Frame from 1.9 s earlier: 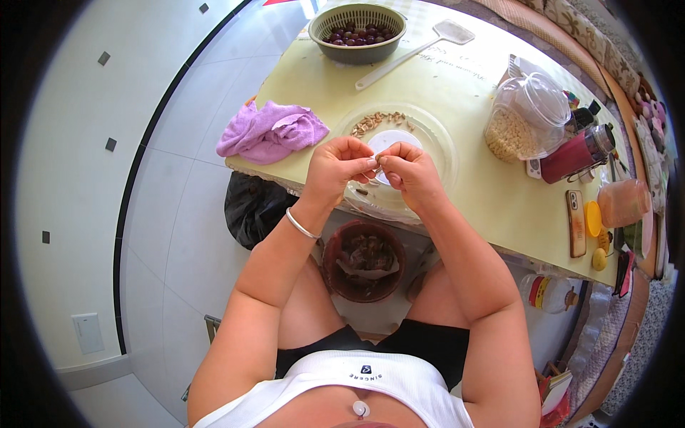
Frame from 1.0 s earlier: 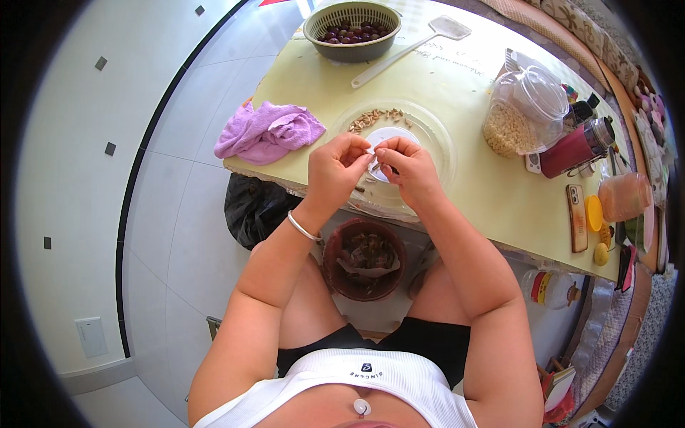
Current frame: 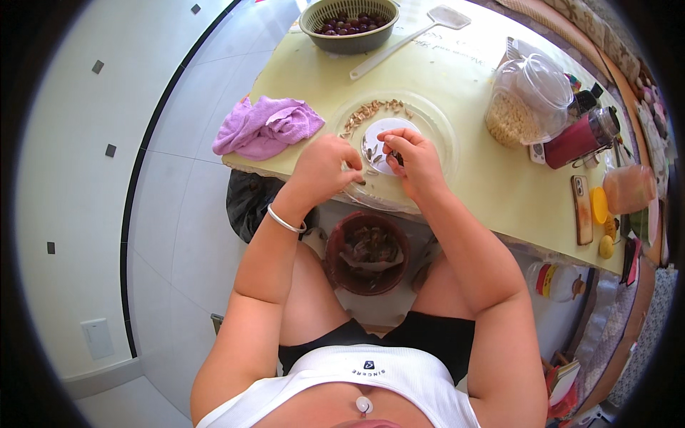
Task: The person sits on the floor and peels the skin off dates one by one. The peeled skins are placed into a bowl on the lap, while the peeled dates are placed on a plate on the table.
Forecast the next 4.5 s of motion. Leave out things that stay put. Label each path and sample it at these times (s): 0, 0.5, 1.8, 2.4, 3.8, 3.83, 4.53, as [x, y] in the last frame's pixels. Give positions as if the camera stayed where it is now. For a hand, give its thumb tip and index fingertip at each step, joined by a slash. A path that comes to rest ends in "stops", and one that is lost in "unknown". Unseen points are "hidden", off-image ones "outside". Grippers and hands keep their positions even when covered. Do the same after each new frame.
sunflower seed: [361, 182] hidden [374, 148] [376, 151] [373, 153] [373, 153] [368, 154]
left hand: [357, 172]/[355, 166] [360, 173]/[360, 168] [373, 154]/[377, 141] [361, 142]/[367, 134] [369, 152]/[368, 151] [368, 152]/[369, 151] [361, 143]/[362, 140]
right hand: [387, 137]/[383, 138] [386, 139]/[381, 140] [381, 148]/[385, 152] [394, 138]/[392, 142] [378, 149]/[379, 150] [378, 150]/[379, 150] [387, 148]/[383, 146]

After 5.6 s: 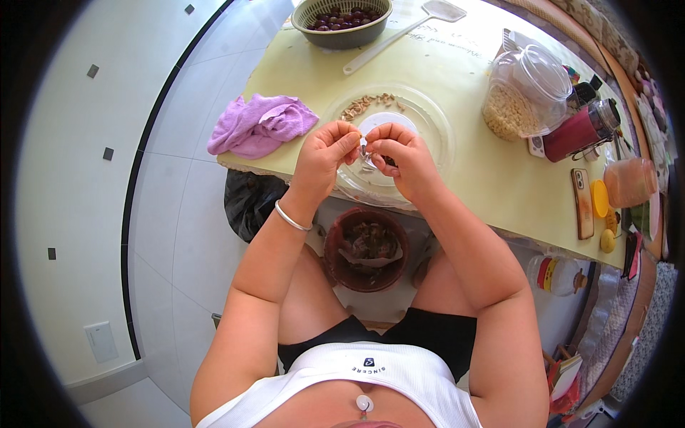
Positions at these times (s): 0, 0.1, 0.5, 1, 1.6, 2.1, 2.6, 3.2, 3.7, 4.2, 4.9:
sunflower seed: hidden hidden hidden hidden hidden hidden [364, 155] [357, 143] [354, 139] [368, 141] [367, 143]
handful of dark seed shells: [389, 159] [390, 157] [394, 145] [395, 147] [397, 149] [387, 149] [394, 144] [385, 151] [387, 155] [389, 159] [390, 150]
left hand: [355, 133]/[358, 136] [359, 137]/[361, 141] [361, 138]/[361, 142] [360, 138]/[361, 138] [314, 403]/[319, 397] [284, 413]/[303, 412] [351, 157]/[361, 149] [353, 145]/[353, 144] [348, 144]/[354, 137] [360, 147]/[362, 134] [364, 146]/[364, 142]
right hand: [374, 140]/[373, 140] [373, 141]/[372, 141] [371, 144]/[372, 143] [373, 142]/[375, 142] [390, 130]/[387, 128] [376, 148]/[367, 143] [382, 143]/[377, 144] [373, 150]/[375, 150] [371, 143]/[373, 146] stops

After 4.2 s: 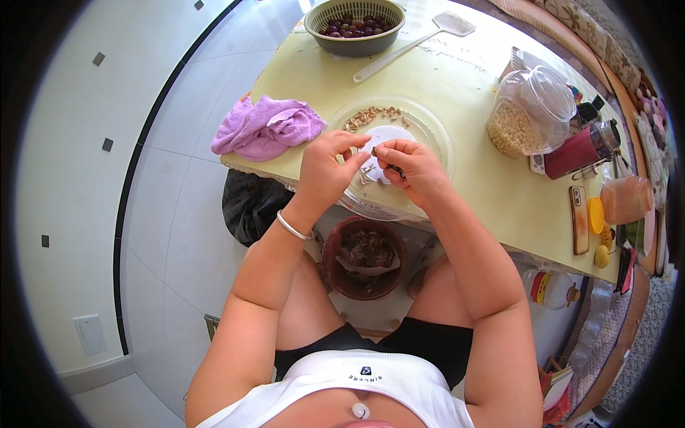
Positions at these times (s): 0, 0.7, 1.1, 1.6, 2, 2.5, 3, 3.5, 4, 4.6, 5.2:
handful of dark seed shells: [395, 170] [396, 161] [397, 156] [395, 166] [397, 161] [399, 154] [402, 154] [404, 160] [387, 189] stops
left hand: [367, 157]/[369, 144] [371, 156]/[371, 152] [367, 156]/[368, 156] [364, 150]/[367, 150] [365, 152]/[369, 154] [368, 154]/[371, 157] [364, 147]/[366, 149] [335, 408]/[357, 406] [342, 160]/[357, 143] [398, 190]/[420, 164] [352, 169]/[345, 160]
right hand: [380, 147]/[380, 154] [379, 152]/[379, 155] [379, 156]/[380, 158] [387, 152]/[385, 147] [378, 149]/[378, 149] [379, 153]/[380, 153] [383, 154]/[384, 153] [407, 147]/[401, 142] [412, 135]/[382, 149] [425, 131]/[394, 128] [411, 148]/[407, 133]

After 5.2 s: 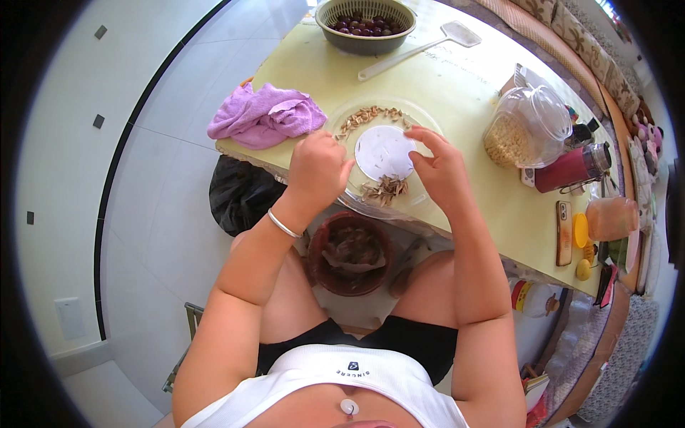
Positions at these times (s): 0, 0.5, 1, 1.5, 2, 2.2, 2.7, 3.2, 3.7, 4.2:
handful of pale seed kernels: [370, 113] [370, 113] [370, 113] [372, 129] [367, 131] [368, 129] [386, 112] [400, 119] [417, 128] [394, 168]
left hand: [349, 165]/[343, 156] [358, 172]/[359, 154] [336, 146]/[336, 134] [354, 176]/[347, 153] [357, 179]/[349, 158] [356, 178]/[349, 158] [345, 159]/[337, 147] [344, 151]/[338, 146] stops
right hand: [411, 150]/[408, 135] [404, 143]/[399, 136] [411, 129]/[412, 120] [375, 136]/[384, 123] [364, 138]/[374, 127] [366, 133]/[371, 127] [388, 106]/[386, 106] [427, 91]/[412, 97] [429, 94]/[407, 63] [426, 88]/[357, 64]

